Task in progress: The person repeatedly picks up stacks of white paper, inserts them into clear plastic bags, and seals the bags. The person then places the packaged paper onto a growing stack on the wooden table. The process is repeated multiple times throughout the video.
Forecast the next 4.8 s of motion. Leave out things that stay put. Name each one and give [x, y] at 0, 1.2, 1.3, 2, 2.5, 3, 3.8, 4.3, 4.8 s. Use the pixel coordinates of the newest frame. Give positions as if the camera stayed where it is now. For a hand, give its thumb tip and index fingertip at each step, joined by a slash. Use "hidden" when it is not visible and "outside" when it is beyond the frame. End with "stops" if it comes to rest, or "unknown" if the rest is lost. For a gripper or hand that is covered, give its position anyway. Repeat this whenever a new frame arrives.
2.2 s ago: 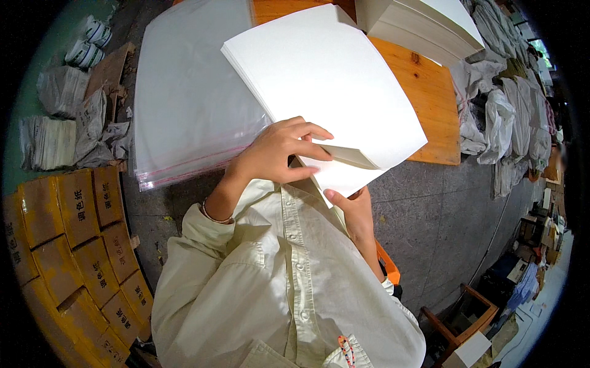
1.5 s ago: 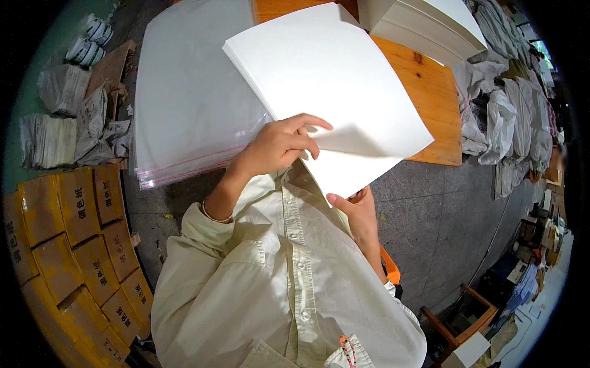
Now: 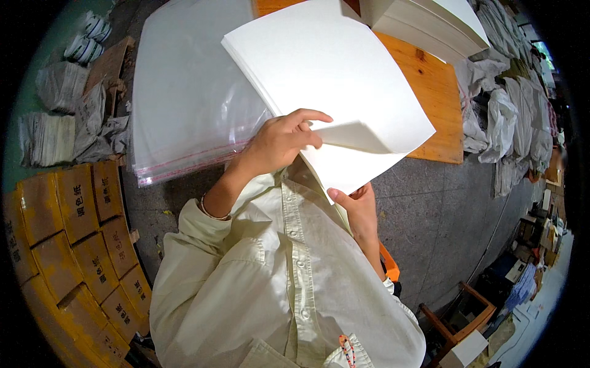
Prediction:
batch of white paper sheets: [327, 81] [329, 93] stops
left hand: [308, 144]/[321, 140] [317, 171]/[332, 146] [317, 166]/[329, 147] [315, 177]/[330, 151] [316, 174]/[330, 147] [317, 169]/[330, 144] [316, 175]/[331, 147] [317, 169]/[330, 143] [326, 163]/[330, 142]

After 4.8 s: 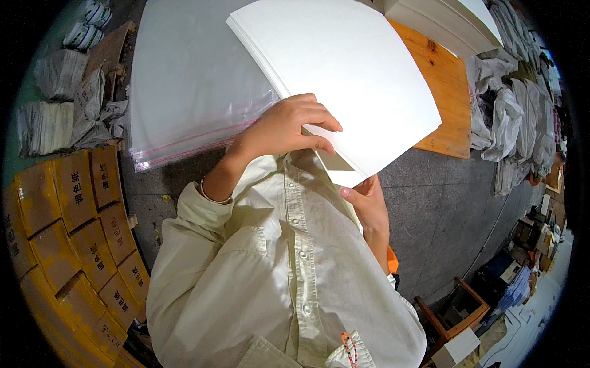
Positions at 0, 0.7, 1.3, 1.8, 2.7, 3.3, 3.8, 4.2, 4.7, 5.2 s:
left hand: [333, 150]/[337, 129] [321, 163]/[339, 136] [324, 157]/[338, 132] [322, 162]/[339, 134] [326, 156]/[338, 130] stops

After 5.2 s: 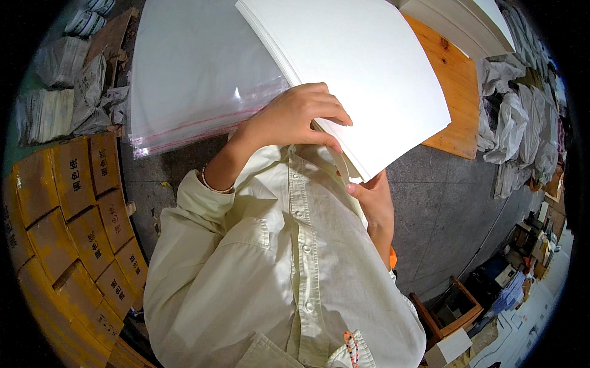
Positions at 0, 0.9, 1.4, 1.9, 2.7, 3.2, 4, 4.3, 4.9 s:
batch of white paper sheets: [349, 72] [349, 73] [350, 73] [351, 62] [394, 35] [406, 33] [403, 28] [389, 18] [389, 81]
left hand: [335, 148]/[346, 123] [331, 151]/[348, 125] [334, 153]/[345, 125] [339, 146]/[342, 124] outside outside [276, 2]/outside [282, 19]/outside [207, 95]/[204, 63]
right hand: [343, 185]/[360, 149] [341, 169]/[352, 149] [344, 172]/[353, 151] [413, 165]/[375, 156] [451, 163]/[445, 153] [462, 117]/[463, 102] [468, 114]/[472, 97] [468, 106]/[470, 99] [465, 164]/[449, 149]

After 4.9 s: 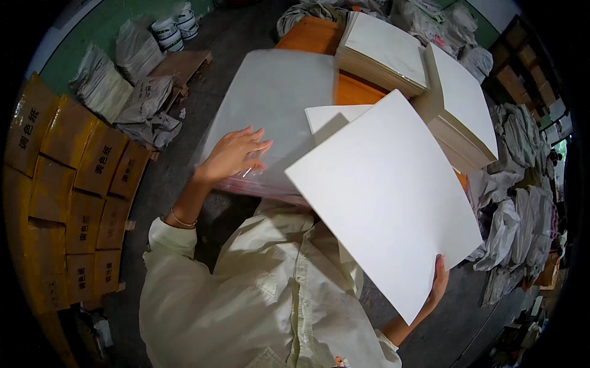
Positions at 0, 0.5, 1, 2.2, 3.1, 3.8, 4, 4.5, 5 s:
batch of white paper sheets: [392, 193] [335, 256] [341, 259] [366, 258] [377, 232] [376, 236] [374, 232] [371, 230] [342, 206]
clear plastic bag: [272, 115] [271, 119] [271, 127] [308, 129] [306, 132] [308, 141] [313, 142] [319, 140] [323, 153]
left hand: [262, 168]/[268, 143] [252, 174]/[252, 150] [254, 191]/[264, 166] [324, 170]/[323, 165] [303, 190]/[310, 175] [288, 206]/[285, 206] [290, 209]/[288, 207] [311, 179]/[322, 162] [320, 185]/[331, 167]
right hand: [442, 257]/[431, 248] [415, 283]/[406, 277] [418, 291]/[407, 286] [432, 297]/[429, 286] [426, 276]/[422, 271] [424, 278]/[419, 274] [421, 275]/[415, 270] [410, 274]/[404, 268] [387, 253]/[384, 245]

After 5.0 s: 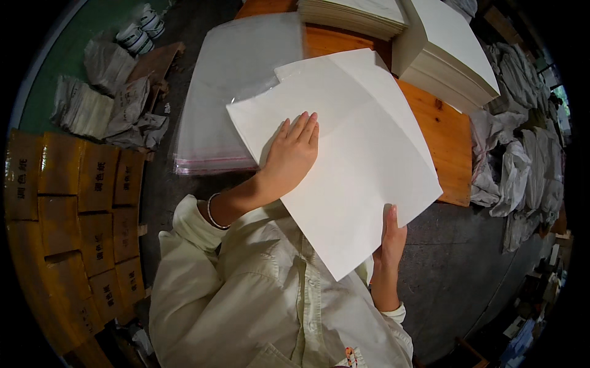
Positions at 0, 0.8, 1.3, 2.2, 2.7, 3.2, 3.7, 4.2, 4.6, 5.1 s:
batch of white paper sheets: [334, 161] [306, 126] [278, 90] [276, 97] [277, 104] [272, 107] [266, 95] [273, 93] [332, 94] [339, 85]
clear plastic bag: [290, 106] [291, 111] [278, 90] [277, 100] [277, 105] [273, 109] [267, 98] [273, 95] [332, 96] [339, 87]
thin adhesive backing strip: hidden hidden [355, 142] [330, 166] [323, 173] [497, 233] hidden hidden hidden hidden
left hand: [305, 143]/[313, 122] [306, 153]/[312, 131] [308, 150]/[313, 126] [276, 197]/[282, 200] [257, 196]/[264, 201] [242, 197]/[235, 181] [239, 162]/[241, 158] [228, 161]/[232, 157] [269, 152]/[275, 146] [275, 137]/[279, 134]
right hand: [392, 206]/[388, 198] [360, 166]/[354, 160] [323, 113]/[315, 116] [288, 202]/[288, 193] [356, 197]/[359, 191] [489, 239]/[499, 239] [361, 154]/[361, 117] [367, 145]/[364, 141] [403, 178]/[400, 173] [407, 161]/[406, 157]

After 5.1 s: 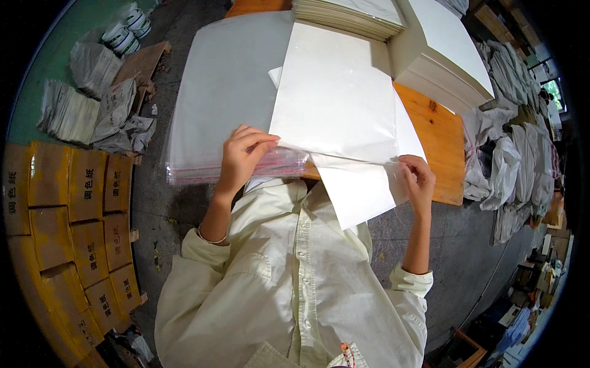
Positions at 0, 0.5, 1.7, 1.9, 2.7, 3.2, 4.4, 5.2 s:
batch of white paper sheets: [336, 88] [335, 90] [337, 90] [336, 89] [339, 92] [346, 91] outside outside
clear plastic bag: [336, 90] [335, 90] [337, 90] [336, 89] [339, 92] [346, 91] outside outside
left hand: [271, 143]/[275, 140] [272, 129]/[269, 127] [290, 152]/[313, 140] [306, 157]/[319, 144] [288, 136]/[270, 110] [292, 129]/[289, 106] [264, 108]/[249, 87] [263, 113]/[247, 93]
right hand: [403, 164]/[402, 160] [400, 153]/[398, 155] [394, 156]/[391, 149] [398, 159]/[393, 153] [371, 150]/[398, 135] [368, 180]/[345, 179] [416, 18]/[408, 14] [376, 17]/[371, 23]

